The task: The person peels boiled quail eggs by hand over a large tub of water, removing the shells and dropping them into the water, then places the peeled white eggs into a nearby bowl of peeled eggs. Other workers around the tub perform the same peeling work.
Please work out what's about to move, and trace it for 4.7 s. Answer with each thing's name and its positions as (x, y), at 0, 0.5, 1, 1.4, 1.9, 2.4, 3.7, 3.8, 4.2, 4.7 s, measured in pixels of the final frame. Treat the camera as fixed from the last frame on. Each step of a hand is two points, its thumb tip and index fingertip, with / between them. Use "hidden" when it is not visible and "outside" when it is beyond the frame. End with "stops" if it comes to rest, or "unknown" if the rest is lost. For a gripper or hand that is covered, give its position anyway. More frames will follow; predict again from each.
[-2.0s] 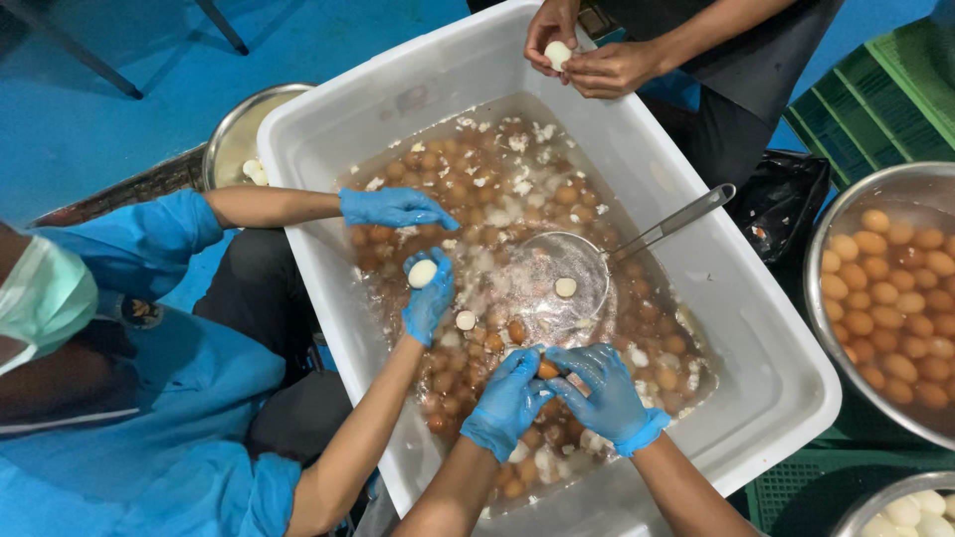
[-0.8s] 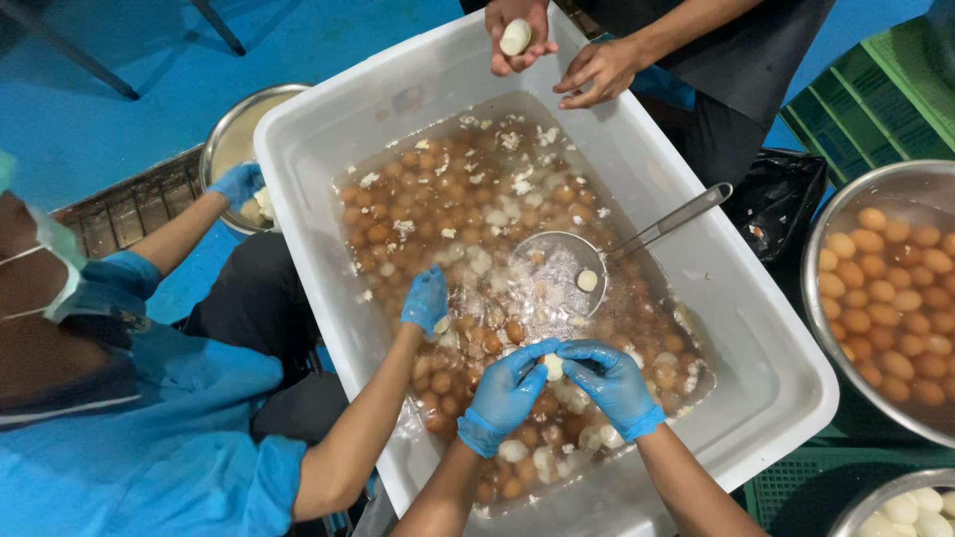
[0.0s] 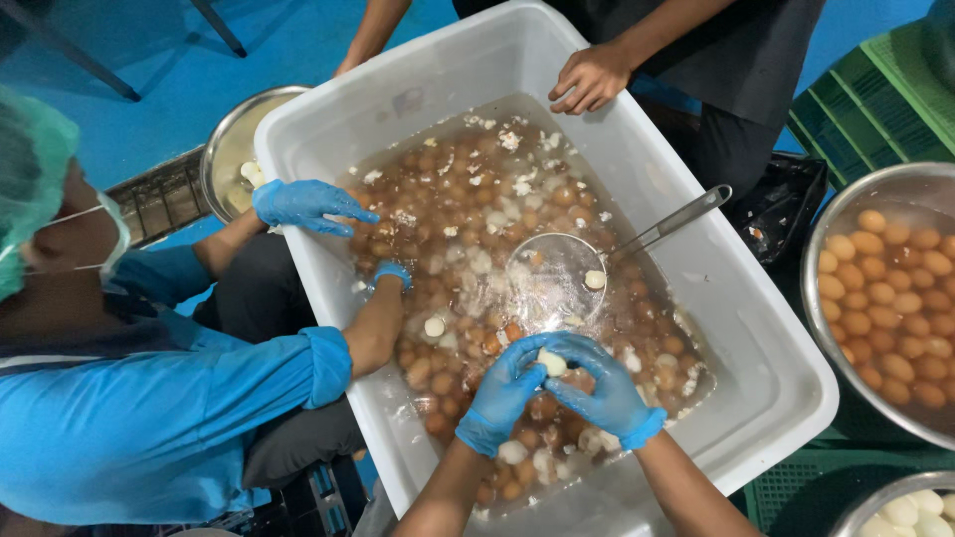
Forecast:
boiled egg, mostly white: (552, 362) (550, 367) (551, 370) (556, 372) (562, 369) (562, 368) (566, 354) (570, 352) (557, 353) (746, 406)
left hand: (542, 370)/(549, 342) (542, 377)/(554, 344) (546, 384)/(555, 347) (542, 387)/(554, 345) (552, 384)/(558, 344) (543, 368)/(551, 347) (521, 360)/(522, 351) (515, 364)/(522, 346) (536, 355)/(536, 338) (525, 342)/(531, 334)
right hand: (556, 384)/(556, 350) (562, 386)/(553, 355) (557, 388)/(550, 354) (553, 383)/(555, 353) (560, 383)/(557, 346) (559, 378)/(560, 348) (573, 347)/(564, 332) (573, 344)/(561, 329) (566, 353)/(552, 328) (732, 398)/(723, 376)

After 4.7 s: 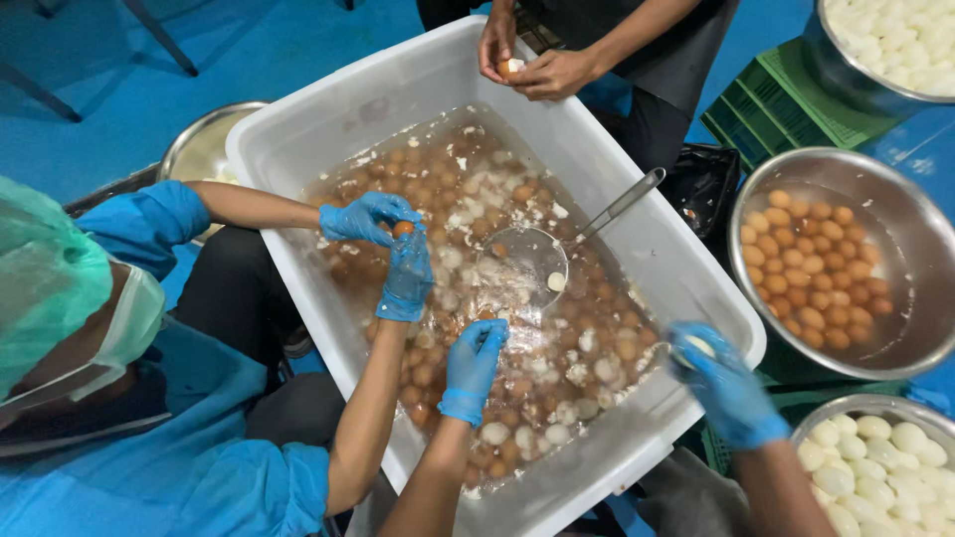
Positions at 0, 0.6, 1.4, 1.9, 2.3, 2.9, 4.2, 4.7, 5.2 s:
brown-shelled boiled egg: hidden hidden hidden hidden (518, 431) (546, 364) (547, 367) (568, 378) (646, 457)
left hand: (505, 315)/(509, 309) (498, 320)/(505, 315) (490, 325)/(500, 314) (485, 325)/(495, 314) (498, 331)/(508, 319) (551, 355)/(555, 330) (541, 335)/(554, 349) (563, 360)/(574, 373) (549, 363)/(557, 349)
right hand: (682, 345)/(673, 329) (843, 474)/(854, 464) (473, 473)/(461, 465) (477, 475)/(470, 463) (505, 433)/(494, 423) (558, 344)/(544, 336) (554, 388)/(549, 344) (564, 392)/(556, 360) (632, 464)/(640, 434)

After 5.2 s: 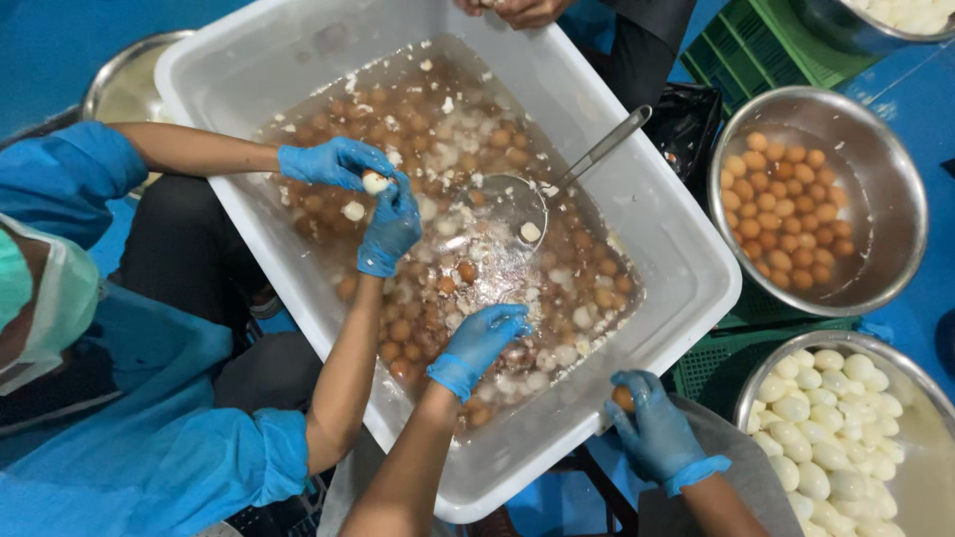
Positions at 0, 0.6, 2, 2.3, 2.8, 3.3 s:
brown-shelled boiled egg: (624, 398) (631, 360) (491, 305) (490, 305) (480, 307) (482, 305)
left hand: (531, 313)/(539, 298) (538, 309)/(547, 296) (483, 317)/(480, 294) (477, 311)/(478, 290) (462, 300)/(469, 284) (469, 295)/(479, 283)
right hand: (611, 405)/(618, 377) (613, 372)/(625, 347) (502, 317)/(494, 278) (507, 314)/(495, 271) (502, 318)/(488, 278) (496, 322)/(482, 284)

